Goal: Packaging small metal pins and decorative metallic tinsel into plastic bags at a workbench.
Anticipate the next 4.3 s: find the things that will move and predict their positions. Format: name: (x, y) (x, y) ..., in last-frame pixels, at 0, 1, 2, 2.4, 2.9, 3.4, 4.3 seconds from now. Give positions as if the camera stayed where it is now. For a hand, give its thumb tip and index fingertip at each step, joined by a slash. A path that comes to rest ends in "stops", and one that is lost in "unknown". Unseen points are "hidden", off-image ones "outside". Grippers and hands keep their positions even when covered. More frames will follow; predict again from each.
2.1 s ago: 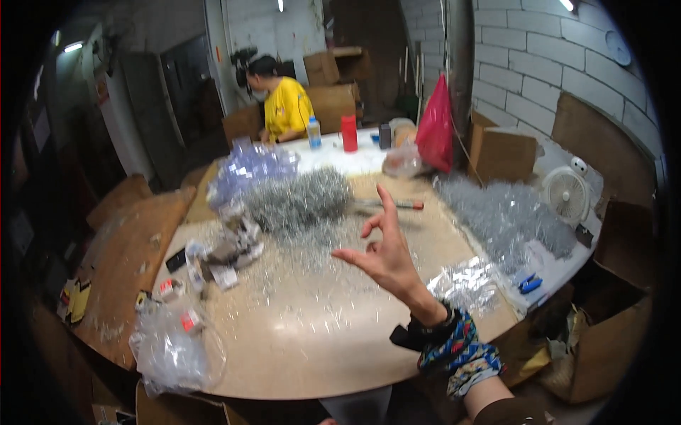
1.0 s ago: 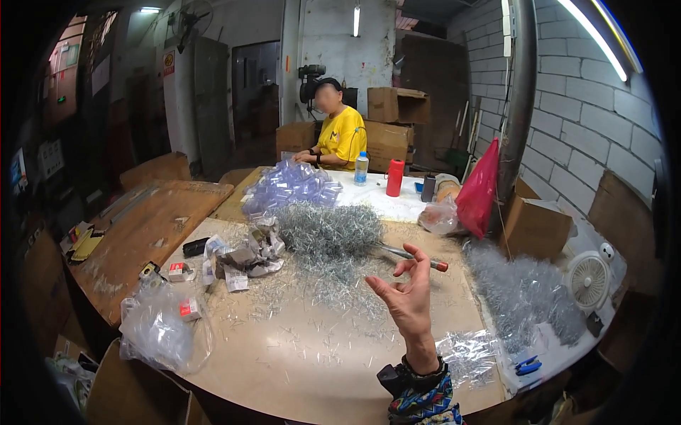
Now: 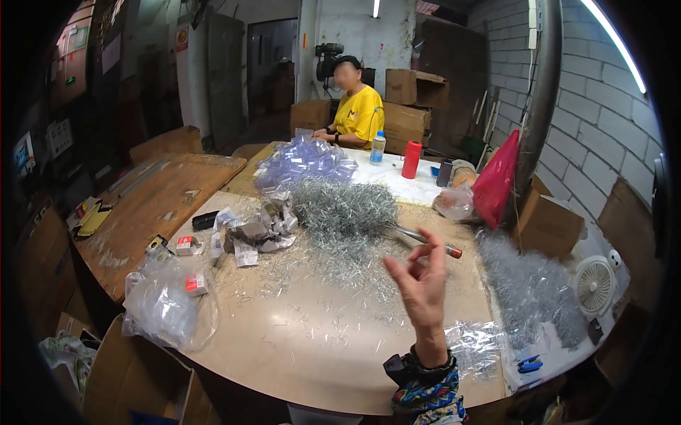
small clear plastic bag: hidden hidden hidden outside outside outside (462, 341)
handful of metal pins: hidden (346, 330) (299, 343) outside hidden hidden hidden
left hand: outside outside outside outside outside outside (320, 400)/(327, 389)
right hand: (393, 260)/(427, 230) (355, 321)/(362, 300) (293, 371)/(292, 351) (336, 423)/(321, 410) outside outside (463, 340)/(466, 345)

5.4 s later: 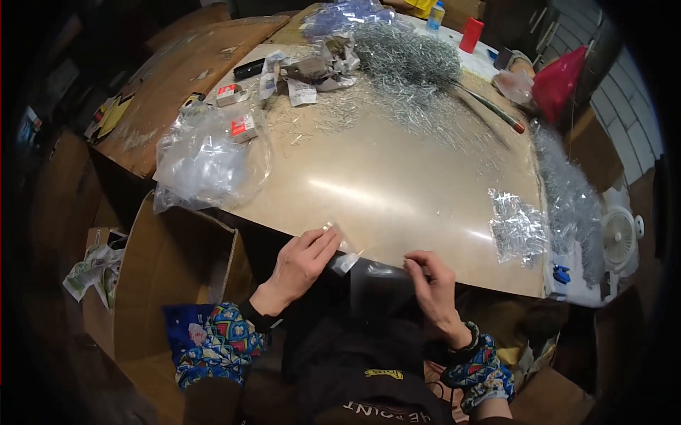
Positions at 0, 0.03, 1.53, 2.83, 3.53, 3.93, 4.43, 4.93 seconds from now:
small clear plastic bag: (343, 255) (336, 258) (362, 338) (355, 334) (361, 334) (359, 323) (358, 333) (353, 312)
handful of metal pins: hidden hidden hidden (393, 202) (381, 250) hidden hidden hidden
left hand: (326, 255)/(338, 240) (320, 255)/(334, 241) (345, 324)/(345, 318) (344, 314)/(356, 310) (353, 327)/(352, 330) (358, 335)/(368, 321) (356, 345)/(368, 335) (345, 289)/(366, 291)
right hand: (407, 267)/(407, 260) (412, 265)/(412, 259) (384, 333)/(383, 327) (406, 190)/(416, 167) (379, 273)/(377, 251) (386, 326)/(372, 317) (377, 344)/(369, 327) (375, 323)/(373, 305)

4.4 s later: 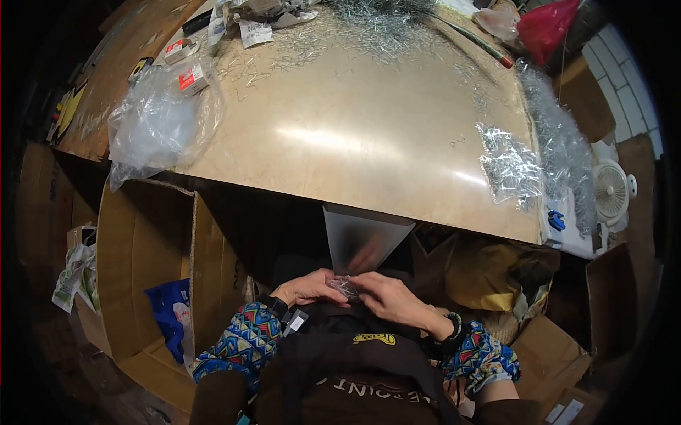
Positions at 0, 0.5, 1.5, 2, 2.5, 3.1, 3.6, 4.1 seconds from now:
small clear plastic bag: (343, 287) (333, 265) (363, 220) (480, 148) hidden hidden hidden hidden
small clear plastic bag: hidden hidden hidden hidden hidden (337, 249) (349, 282) (336, 283)
left hand: (342, 301)/(354, 287) (321, 240)/(345, 239) (333, 248)/(345, 222) (358, 195)/(370, 184) (225, 132)/(206, 122) (334, 240)/(333, 235) (327, 272)/(328, 267) (323, 269)/(318, 258)
right hand: (366, 298)/(354, 279) (359, 276)/(355, 256) (388, 199)/(397, 203) (489, 142)/(491, 153) (498, 172)/(501, 155) (355, 246)/(346, 224) (373, 279)/(371, 272) (415, 109)/(430, 92)

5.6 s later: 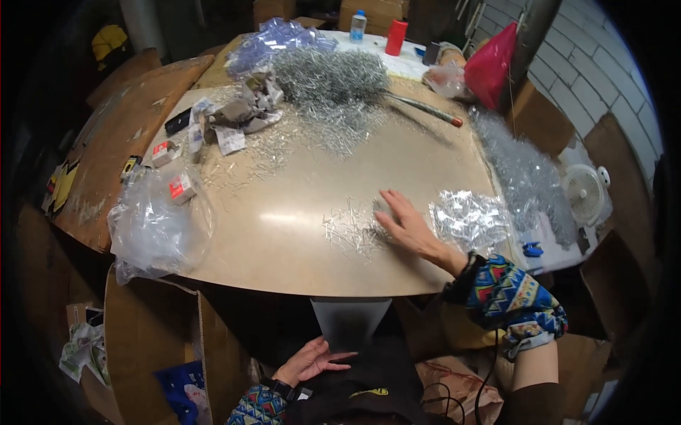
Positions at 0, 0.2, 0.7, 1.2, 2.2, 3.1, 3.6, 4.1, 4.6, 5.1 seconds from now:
small clear plastic bag: (340, 359) (343, 354) (347, 357) (338, 362) (341, 320) (433, 247) hidden hidden hidden hidden
small pile of bagged pins: (468, 221) (468, 221) (468, 221) (468, 221) (468, 221) (468, 221) (469, 229) (469, 230) (463, 208) (463, 218)
handful of metal pins: (354, 228) (330, 233) (345, 341) hidden hidden hidden hidden hidden hidden hidden
left hand: (330, 347)/(343, 333) (343, 355)/(349, 344) (337, 362)/(344, 356) (342, 372)/(351, 354) (343, 336)/(349, 310) (369, 293)/(369, 267) (442, 249)/(452, 193) (446, 251)/(466, 192) (451, 228)/(467, 172) (453, 233)/(468, 208)
right hand: (376, 216)/(382, 192) (329, 235)/(331, 211) (361, 318)/(352, 305) (355, 365)/(343, 354) (344, 333)/(343, 292) (437, 239)/(446, 246) (487, 222)/(504, 216) (468, 228)/(478, 213) (468, 235)/(467, 203) (475, 227)/(476, 187)

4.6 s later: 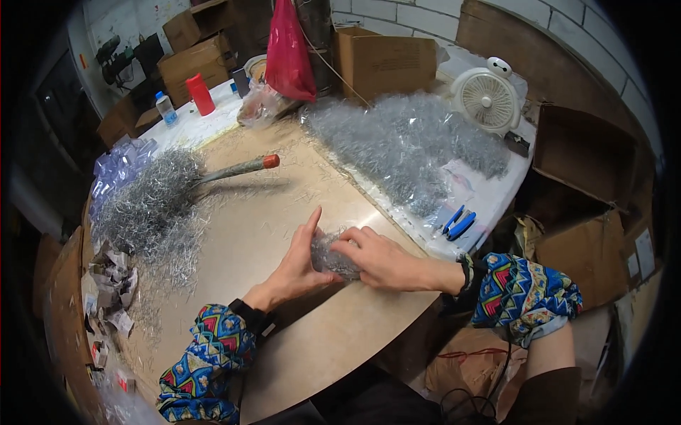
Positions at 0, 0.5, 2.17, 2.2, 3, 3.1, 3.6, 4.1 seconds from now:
small pile of bagged pins: (334, 256) (334, 276) (481, 176) (481, 177) hidden hidden hidden hidden
left hand: (338, 281)/(316, 210) (337, 292)/(338, 253) (471, 189)/(478, 164) (469, 187)/(476, 163) (430, 159)/(414, 117) (396, 161)/(362, 135) (339, 125)/(316, 135) (308, 110)/(308, 122)
right hand: (361, 276)/(336, 245) (360, 267)/(323, 237) (484, 191)/(481, 169) (484, 189)/(480, 169) (451, 179)/(463, 149) (457, 187)/(474, 155) (430, 171)/(455, 143) (433, 172)/(457, 144)

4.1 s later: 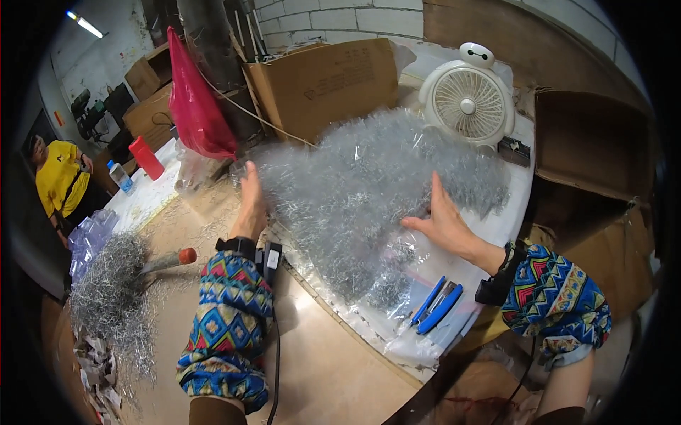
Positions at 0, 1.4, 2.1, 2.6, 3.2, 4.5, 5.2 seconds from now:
large heap of bagged pins: (360, 191) (375, 188) (378, 175) (375, 174) (367, 177) stops
left hand: (248, 164)/(257, 174) (378, 277)/(330, 215) (374, 242)/(329, 188) (377, 259)/(339, 193) (372, 280)/(338, 209) outside outside
right hand: (406, 223)/(437, 175) (405, 246)/(420, 174) (422, 216)/(397, 162) (434, 207)/(407, 158) (408, 256)/(419, 262) outside/(284, 421) outside

